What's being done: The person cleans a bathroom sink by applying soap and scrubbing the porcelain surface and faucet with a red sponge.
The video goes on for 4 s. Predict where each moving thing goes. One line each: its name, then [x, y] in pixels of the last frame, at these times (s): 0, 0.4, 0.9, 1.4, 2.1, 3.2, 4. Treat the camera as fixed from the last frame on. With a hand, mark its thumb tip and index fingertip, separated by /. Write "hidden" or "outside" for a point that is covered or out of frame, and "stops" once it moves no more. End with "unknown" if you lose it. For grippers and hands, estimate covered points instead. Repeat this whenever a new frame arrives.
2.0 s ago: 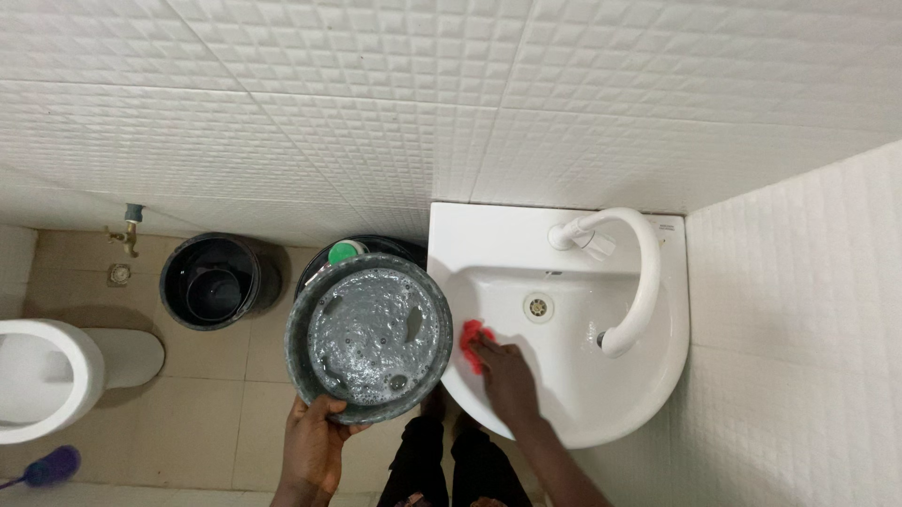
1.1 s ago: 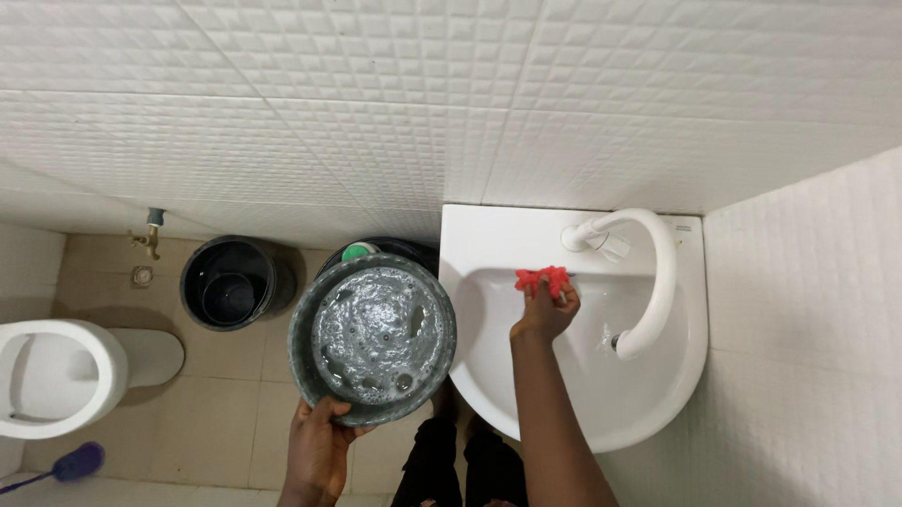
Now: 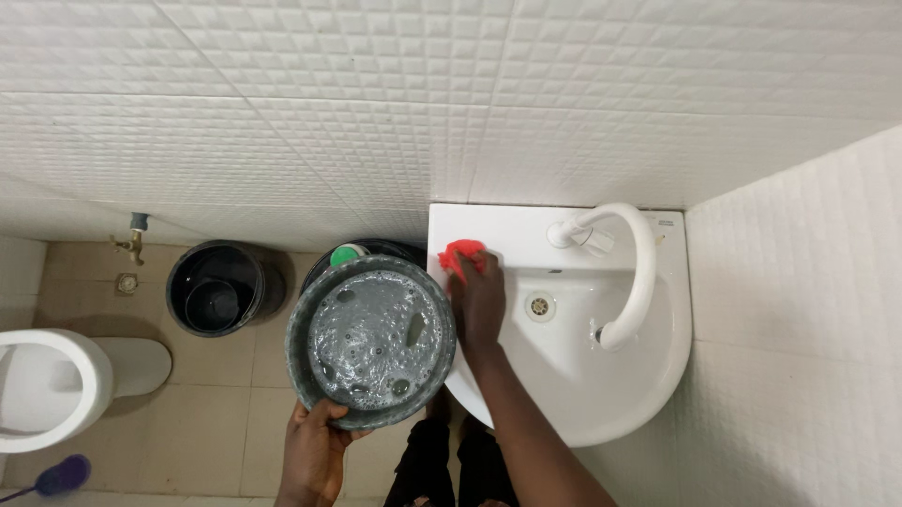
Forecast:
red sponge: [461, 256] [579, 258] [464, 226] [455, 250] [472, 238] [442, 261] [499, 220]
gray plastic basin: [371, 341] [372, 342] [379, 343] [375, 342] [360, 342] [354, 350] [360, 342]
left hand: [339, 403]/[341, 380] [340, 405]/[340, 385] [346, 405]/[345, 382] [342, 407]/[342, 384] [331, 405]/[331, 383] [326, 414]/[326, 396] [332, 406]/[331, 389]
right hand: [460, 272]/[461, 254] [566, 278]/[574, 251] [477, 253]/[464, 228] [458, 272]/[457, 247] [473, 260]/[462, 237] [450, 282]/[433, 262] [496, 246]/[487, 230]

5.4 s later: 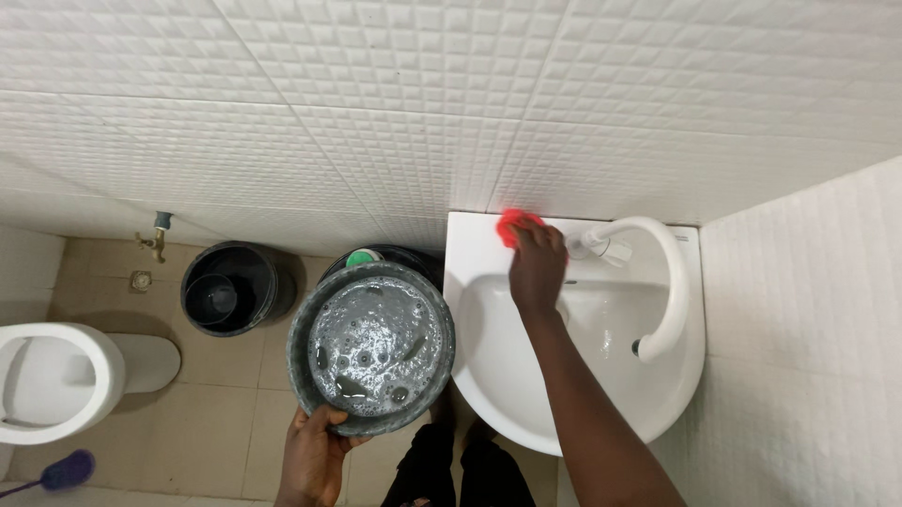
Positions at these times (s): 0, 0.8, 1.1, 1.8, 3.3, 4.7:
red sponge: [517, 225] [474, 238] [457, 354] [497, 309] [547, 306] [511, 304]
right hand: [513, 246]/[503, 229] [484, 257]/[468, 238] [454, 384]/[445, 365] [492, 326]/[500, 307] [533, 324]/[533, 313] [512, 322]/[510, 305]

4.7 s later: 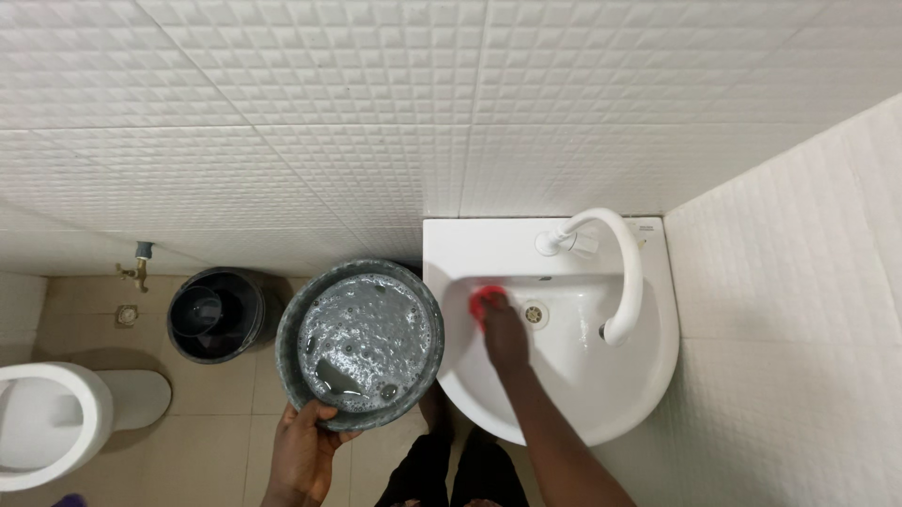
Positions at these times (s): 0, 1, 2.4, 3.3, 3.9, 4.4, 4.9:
red sponge: [486, 301] [449, 339] [614, 355] [598, 393] [606, 375] [630, 369] [606, 337]
gray plastic basin: [359, 344] [362, 344] [440, 380] [452, 386] [467, 380] [474, 382] [480, 377]
left hand: [328, 404]/[328, 387] [336, 405]/[335, 384] [409, 443]/[403, 423] [422, 447]/[416, 423] [429, 439]/[424, 419] [431, 435]/[421, 406] [435, 427]/[427, 395]
right hand: [489, 319]/[486, 302] [438, 360]/[447, 337] [614, 379]/[609, 366] [604, 402]/[603, 404] [612, 401]/[603, 386] [626, 385]/[629, 380] [613, 359]/[606, 349]

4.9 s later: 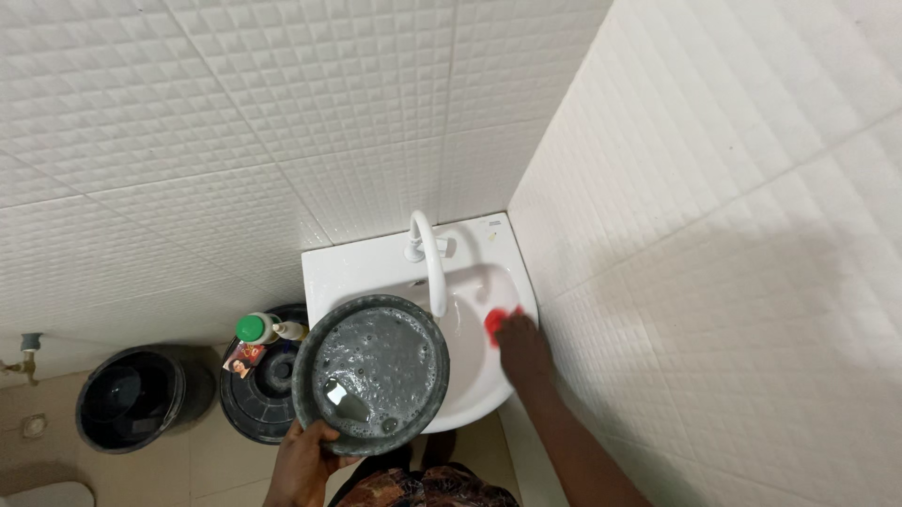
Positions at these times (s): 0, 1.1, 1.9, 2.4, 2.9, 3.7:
red sponge: [498, 323] [449, 347] [428, 380] [479, 307] [447, 357] [458, 333]
gray plastic basin: [371, 375] [347, 360] [354, 296] stops
left hand: [331, 428]/[329, 403] [316, 420]/[309, 405] [329, 348]/[330, 333] [324, 341]/[321, 325] [328, 328]/[331, 323] [302, 338]/[301, 333]
right hand: [506, 340]/[500, 334] [452, 368]/[440, 355] [439, 407]/[423, 392] [468, 338]/[472, 316] [451, 387]/[437, 367] [464, 365]/[450, 344]

